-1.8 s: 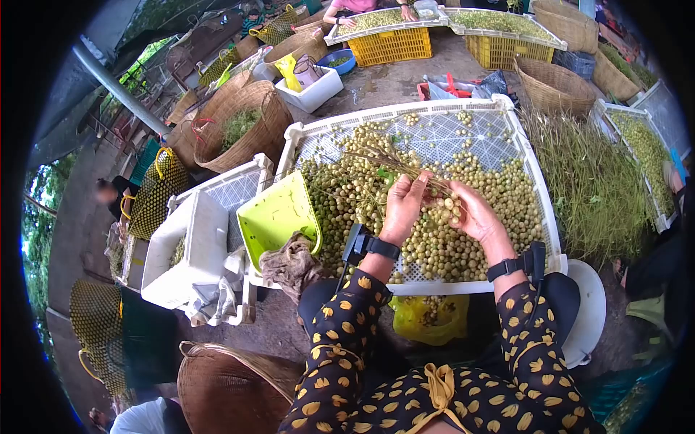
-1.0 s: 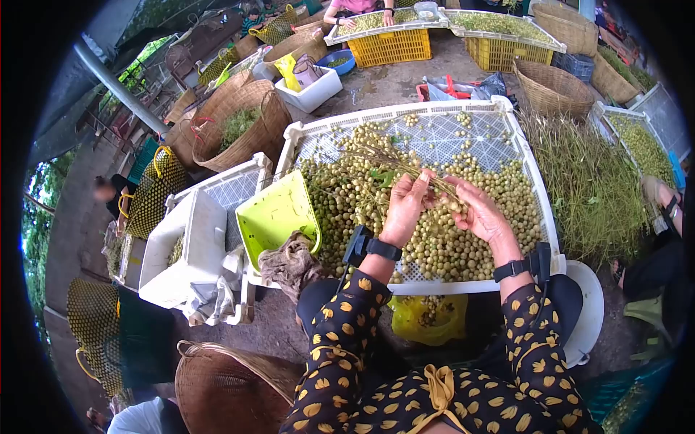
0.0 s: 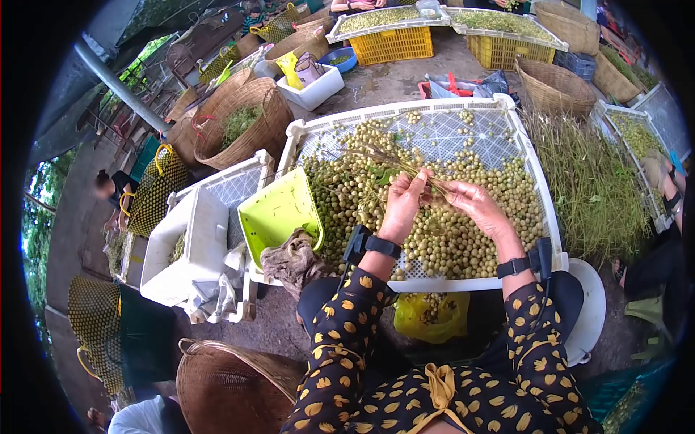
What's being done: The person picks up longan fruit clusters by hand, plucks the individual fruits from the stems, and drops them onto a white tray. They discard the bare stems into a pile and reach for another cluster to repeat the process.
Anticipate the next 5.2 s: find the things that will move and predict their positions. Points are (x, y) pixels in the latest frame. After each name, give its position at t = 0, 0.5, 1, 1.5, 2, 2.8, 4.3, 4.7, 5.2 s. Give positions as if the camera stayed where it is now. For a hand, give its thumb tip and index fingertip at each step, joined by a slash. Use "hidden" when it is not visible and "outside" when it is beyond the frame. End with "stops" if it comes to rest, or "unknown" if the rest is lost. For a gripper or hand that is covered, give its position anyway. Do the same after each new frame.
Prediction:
bunch of longan stems with a green leaf: (408, 170) (411, 171) (404, 172) (410, 172) (418, 176) (397, 175) (393, 179) (408, 181) (442, 180)
left hand: (424, 173)/(431, 176) (431, 177)/(430, 187) (422, 175)/(427, 179) (431, 178)/(434, 185) (433, 183)/(422, 201) (419, 176)/(421, 189) (405, 173)/(410, 176) (411, 176)/(417, 183) (440, 174)/(445, 187)
right hand: (447, 196)/(441, 188) (464, 182)/(463, 181) (474, 176)/(470, 174) (448, 201)/(443, 199) (457, 200)/(455, 188) (472, 192)/(468, 190) (460, 187)/(453, 179) (457, 194)/(452, 199) (488, 191)/(479, 193)

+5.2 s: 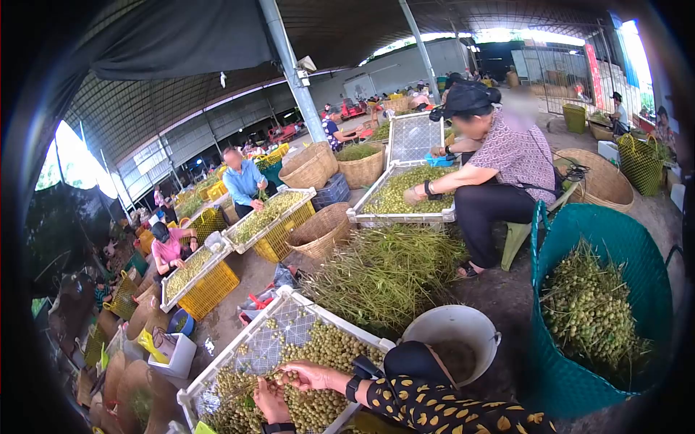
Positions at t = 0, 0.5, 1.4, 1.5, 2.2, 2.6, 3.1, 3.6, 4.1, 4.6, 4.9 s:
bunch of longan stems with a green leaf: (258, 380) (256, 385) (246, 391) (249, 393) (253, 393) (252, 392) (251, 395) (246, 395) (247, 395) (255, 392) (248, 394)
left hand: (257, 377)/(266, 382) (261, 380)/(268, 380) (247, 387)/(252, 387) (251, 386)/(256, 386) (262, 384)/(270, 385) (263, 382)/(271, 385) (260, 386)/(267, 387) (252, 387)/(260, 388) (255, 388)/(263, 390) (260, 383)/(270, 386) (252, 385)/(262, 382)
right hand: (284, 366)/(282, 371) (287, 370)/(289, 375) (291, 376)/(291, 377) (290, 376)/(291, 377) (275, 380)/(279, 385) (278, 379)/(281, 382) (276, 385)/(279, 388) (276, 385)/(278, 388) (271, 386)/(274, 390) (270, 389)/(275, 395) (271, 384)/(274, 388)

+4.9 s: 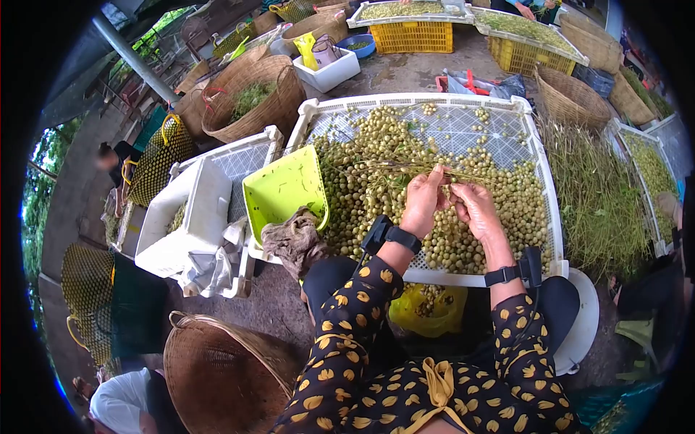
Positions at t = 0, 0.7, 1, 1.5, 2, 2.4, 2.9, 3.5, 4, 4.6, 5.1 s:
bunch of longan stems with a green leaf: (417, 168) (394, 164) (391, 162) (372, 152) (485, 198) hidden hidden hidden hidden hidden hidden
left hand: (437, 166)/(448, 171) (410, 156)/(423, 158) (402, 157)/(416, 165) (381, 144)/(398, 156) (480, 232)/(471, 231) (456, 195)/(451, 194) (466, 211)/(466, 215) (469, 206)/(469, 201) (467, 215)/(465, 208) (459, 214)/(460, 212) (471, 216)/(474, 219)
right hand: (456, 184)/(454, 192) (429, 206)/(425, 204) (433, 211)/(428, 207) (480, 194)/(480, 189) (473, 206)/(470, 209) (571, 176)/(568, 178) (518, 186)/(513, 175) (490, 201)/(490, 201) (519, 185)/(513, 180) (503, 177)/(503, 176) (479, 217)/(476, 216)

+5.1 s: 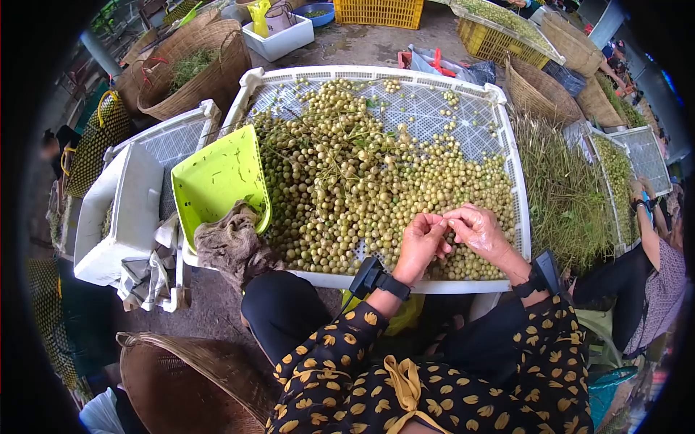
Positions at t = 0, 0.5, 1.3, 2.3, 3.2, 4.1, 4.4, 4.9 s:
left hand: (443, 220)/(444, 222) (437, 224)/(435, 222) (444, 216)/(449, 220) (438, 205)/(437, 206) (443, 219)/(442, 221) (458, 230)/(458, 234) (456, 226)/(456, 230) (435, 217)/(433, 217)
right hand: (453, 222)/(448, 220) (469, 200)/(466, 198) (454, 209)/(453, 213) (530, 204)/(528, 206) (480, 225)/(484, 229) (465, 238)/(467, 237) (466, 231)/(466, 234) (481, 226)/(479, 227)

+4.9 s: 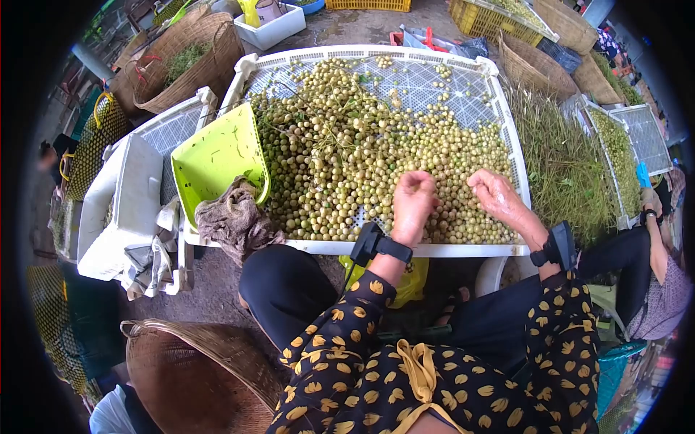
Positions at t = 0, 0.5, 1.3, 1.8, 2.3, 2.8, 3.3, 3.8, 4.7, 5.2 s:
left hand: (431, 178)/(430, 179) (418, 174)/(420, 178) (419, 174)/(418, 172) (422, 176)/(422, 177) (442, 187)/(444, 187) (408, 173)/(406, 171) (425, 176)/(430, 177) (420, 175)/(423, 178) (440, 189)/(442, 189) (424, 179)/(426, 183)
right hand: (479, 186)/(476, 187) (457, 180)/(461, 180) (454, 181)/(452, 182) (448, 188)/(452, 184) (451, 189)/(452, 187) (447, 169)/(446, 165) (440, 178)/(441, 180) (519, 161)/(515, 157) (451, 182)/(451, 183) (446, 176)/(449, 172)

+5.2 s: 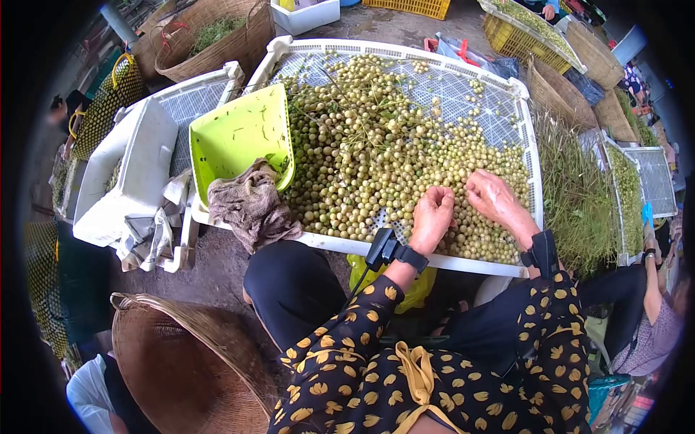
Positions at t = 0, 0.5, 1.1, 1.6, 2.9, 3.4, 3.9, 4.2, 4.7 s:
left hand: (451, 191)/(452, 195) (466, 200)/(467, 199) (459, 161)/(453, 152) (470, 201)/(466, 186) (453, 195)/(449, 195) (466, 198)/(470, 198) (461, 191)/(464, 195) (458, 190)/(457, 194) (470, 189)/(471, 193)
right hand: (472, 191)/(476, 188) (476, 200)/(476, 198) (486, 175)/(488, 178) (501, 192)/(502, 196) (482, 193)/(485, 195) (476, 196)/(475, 200) (472, 199)/(473, 197) (509, 175)/(507, 179) (478, 197)/(479, 201)

